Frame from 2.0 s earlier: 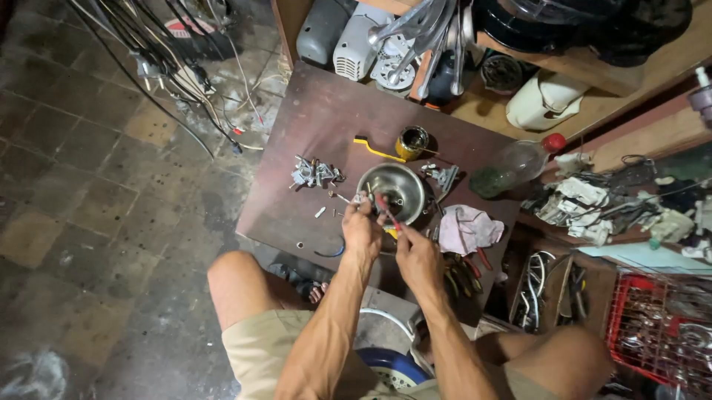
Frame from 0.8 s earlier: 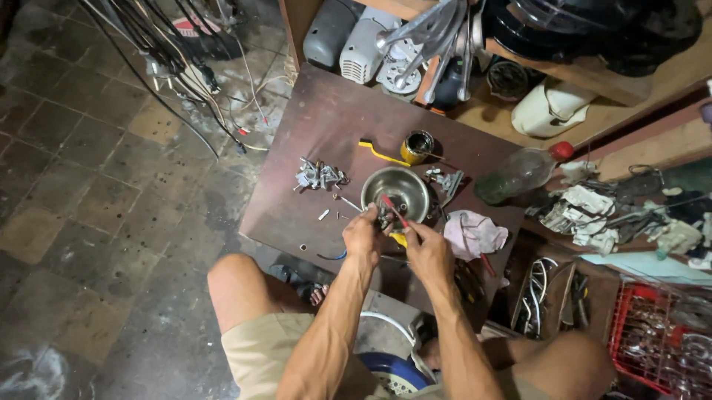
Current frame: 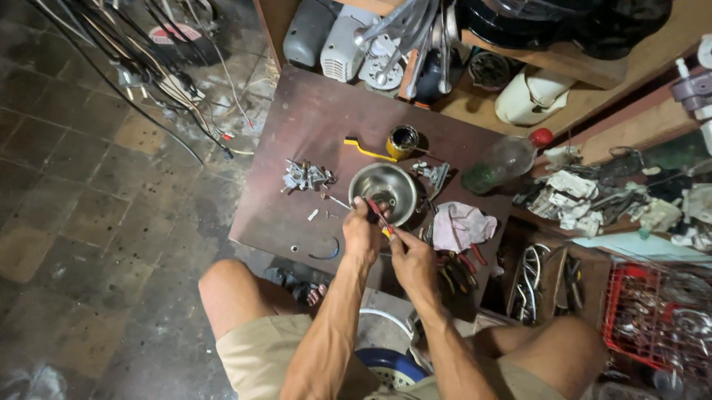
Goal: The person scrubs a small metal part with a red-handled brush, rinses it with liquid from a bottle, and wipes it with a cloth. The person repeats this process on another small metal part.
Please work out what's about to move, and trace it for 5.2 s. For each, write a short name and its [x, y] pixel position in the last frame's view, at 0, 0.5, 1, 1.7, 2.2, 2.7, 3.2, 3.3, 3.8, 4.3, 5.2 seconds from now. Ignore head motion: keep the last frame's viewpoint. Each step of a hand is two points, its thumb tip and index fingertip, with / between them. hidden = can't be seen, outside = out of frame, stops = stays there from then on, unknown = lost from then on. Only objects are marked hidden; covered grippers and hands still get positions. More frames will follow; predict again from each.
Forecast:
small metal carburetor part: [372, 210] [367, 207] [362, 211] [352, 211] [356, 216] [359, 214] [376, 201] [380, 202] [383, 208] [370, 206] [375, 212]
thin metal scraper tool: hidden hidden hidden hidden hidden [434, 201] [441, 224] [431, 231] [400, 228] [404, 210] [402, 217]
left hand: [358, 196]/[374, 199] [351, 193]/[369, 195] [338, 196]/[365, 197] [328, 203]/[354, 205] [328, 206]/[356, 209] [334, 205]/[359, 206] [352, 202]/[369, 193] [357, 203]/[372, 192] [359, 195]/[383, 192] [351, 195]/[374, 192] [363, 202]/[379, 204]
right hand: [393, 237]/[390, 225] [397, 236]/[396, 224] [401, 224]/[402, 216] [435, 210]/[434, 207] [428, 213]/[431, 211] [446, 218]/[447, 220] [439, 230]/[436, 213] [425, 233]/[423, 217] [399, 235]/[400, 228] [413, 216]/[412, 215] [397, 217]/[396, 219]

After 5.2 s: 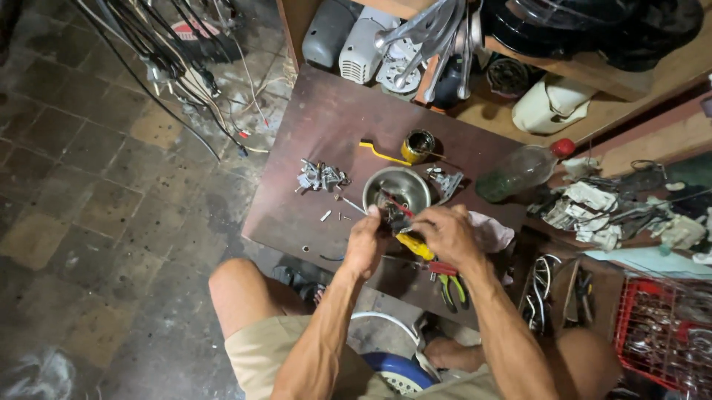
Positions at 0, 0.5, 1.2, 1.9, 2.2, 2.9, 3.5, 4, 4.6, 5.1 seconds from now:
small metal carburetor part: [388, 217] [390, 218] [392, 235] [393, 236] [392, 231] [397, 226] [391, 222] [384, 224] [397, 224] [400, 233]
thin metal scraper tool: [416, 223] [417, 222] [419, 227] [423, 228] [420, 226] [421, 227] [424, 228] [420, 228] [425, 233] [425, 243]
left hand: [377, 207]/[393, 209] [379, 213]/[383, 202] [374, 213]/[396, 223] [385, 221]/[400, 223] [391, 227]/[393, 220] [392, 234]/[395, 220] [384, 230]/[387, 216] [375, 228]/[377, 210] [378, 225]/[385, 211] [372, 226]/[395, 215]
right hand: [411, 224]/[410, 225] [415, 221]/[414, 219] [409, 230]/[408, 229] [417, 228]/[415, 224] [421, 226]/[420, 223] [414, 226]/[412, 223] [423, 227]/[421, 225] [422, 228]/[421, 226] [418, 236]/[416, 233] [422, 248]/[418, 249]

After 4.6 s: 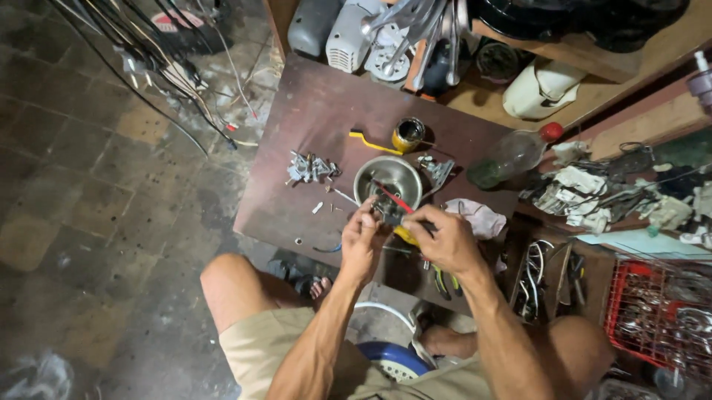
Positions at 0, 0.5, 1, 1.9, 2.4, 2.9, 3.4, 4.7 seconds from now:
small metal carburetor part: [386, 213] [389, 222] [385, 223] [385, 240] [385, 246] [383, 240] [390, 235] [372, 210]
thin metal scraper tool: [413, 221] [413, 231] [412, 228] [421, 223] [419, 227] [422, 226] [414, 249] [411, 237]
left hand: [367, 215]/[374, 201] [360, 216]/[384, 205] [361, 218]/[378, 205] [370, 217]/[387, 230] [360, 224]/[381, 236] [360, 219]/[381, 227] [367, 216]/[386, 215] [358, 217]/[364, 203]
right hand: [407, 224]/[404, 221] [410, 236]/[406, 237] [413, 230]/[412, 231] [419, 223]/[421, 222] [417, 228]/[417, 227] [422, 225]/[421, 228] [415, 252]/[413, 248] [417, 240]/[413, 242]

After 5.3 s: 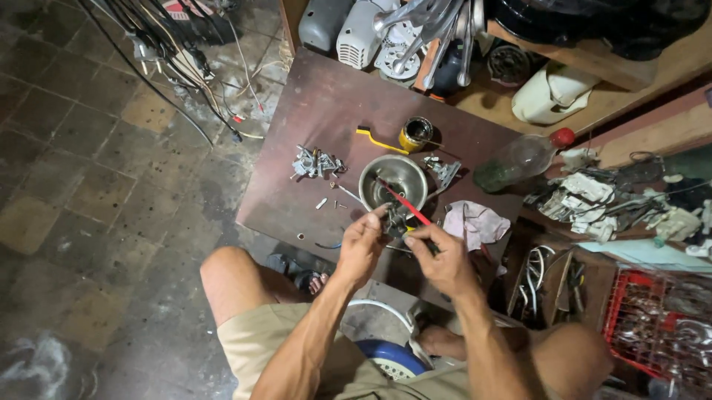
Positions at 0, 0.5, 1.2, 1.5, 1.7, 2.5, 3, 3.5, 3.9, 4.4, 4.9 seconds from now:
small metal carburetor part: [394, 221] [394, 232] [385, 225] [395, 228] [398, 225] [386, 230] [391, 233] [400, 249] [397, 252] [390, 247] [385, 250]
thin metal scraper tool: [423, 241] [419, 244] [422, 239] [432, 243] [424, 238] [421, 232] [432, 235] [430, 255] [445, 236] [434, 233] [428, 236]
left hand: [377, 216]/[389, 205] [372, 221]/[388, 217] [371, 227]/[380, 213] [380, 233]/[386, 217] [389, 236]/[384, 212] [391, 246]/[381, 216] [361, 234]/[380, 216] [370, 223]/[387, 242] [371, 229]/[396, 239] [362, 226]/[387, 234] [354, 231]/[378, 239]
right hand: [407, 241]/[406, 238] [416, 250]/[420, 253] [424, 243]/[424, 240] [430, 244]/[430, 244] [423, 239]/[421, 236] [418, 233]/[418, 229] [432, 232]/[430, 230] [424, 254]/[427, 255] [445, 238]/[448, 240] [432, 237]/[434, 233] [428, 240]/[429, 236]

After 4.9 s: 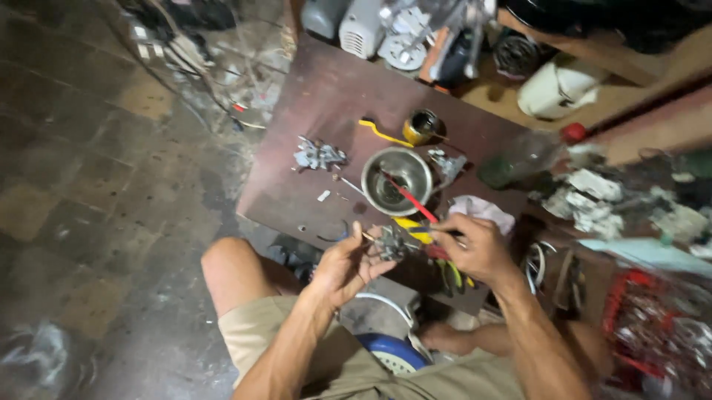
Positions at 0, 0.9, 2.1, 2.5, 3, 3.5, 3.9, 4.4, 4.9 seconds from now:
small metal carburetor part: [389, 243] [397, 239] [387, 238] [393, 239] [403, 242] [403, 246] [398, 252] [400, 255] [396, 257]
thin metal scraper tool: [434, 230] [428, 249] [439, 242] [426, 249] [428, 256] [427, 258] [444, 249] stops
left hand: [358, 225]/[382, 232] [364, 222]/[389, 224] [379, 233]/[385, 222] [388, 234]/[392, 222] [395, 235]/[396, 223] [399, 238]/[401, 227] [390, 241]/[393, 234] [394, 248]/[396, 241] [390, 249]/[391, 245]
right hand: [434, 234]/[435, 230] [421, 256]/[424, 254] [444, 243]/[450, 243] [426, 257]/[431, 259] [422, 262]/[428, 265] [422, 266]/[428, 268] [446, 249]/[452, 251] [449, 251]/[455, 252] [446, 251]/[454, 257]

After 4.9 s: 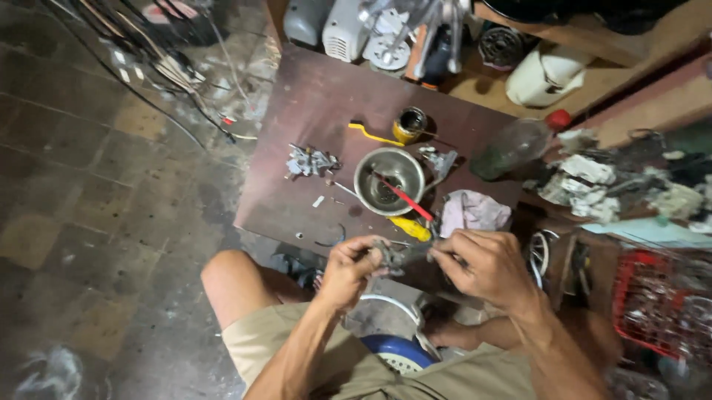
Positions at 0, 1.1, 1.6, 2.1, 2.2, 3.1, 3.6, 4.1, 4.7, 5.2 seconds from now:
red-handled toothbrush: [404, 197] [385, 184] [398, 184] [393, 202] [398, 202] [404, 196] [401, 197] [402, 187] [389, 201] [402, 198]
small metal carburetor part: [388, 258] [345, 233] [346, 204] [366, 193] [371, 194] [382, 192] [378, 194] [374, 194] stops
left hand: [382, 250]/[383, 245] [335, 234]/[333, 226] [343, 204]/[341, 194] [368, 185]/[367, 180] [371, 187]/[369, 180] [378, 187]/[377, 181] [373, 185]/[372, 189] [363, 192]/[362, 184] [357, 184]/[361, 178] [354, 183]/[358, 177]
right hand: [434, 249]/[442, 255] [390, 204]/[392, 194] [412, 202]/[414, 207] [408, 220]/[402, 212] [410, 218]/[407, 209] [416, 212]/[412, 204] [409, 214]/[405, 207] [411, 197]/[406, 202] [402, 218]/[398, 209] [407, 206]/[407, 209]

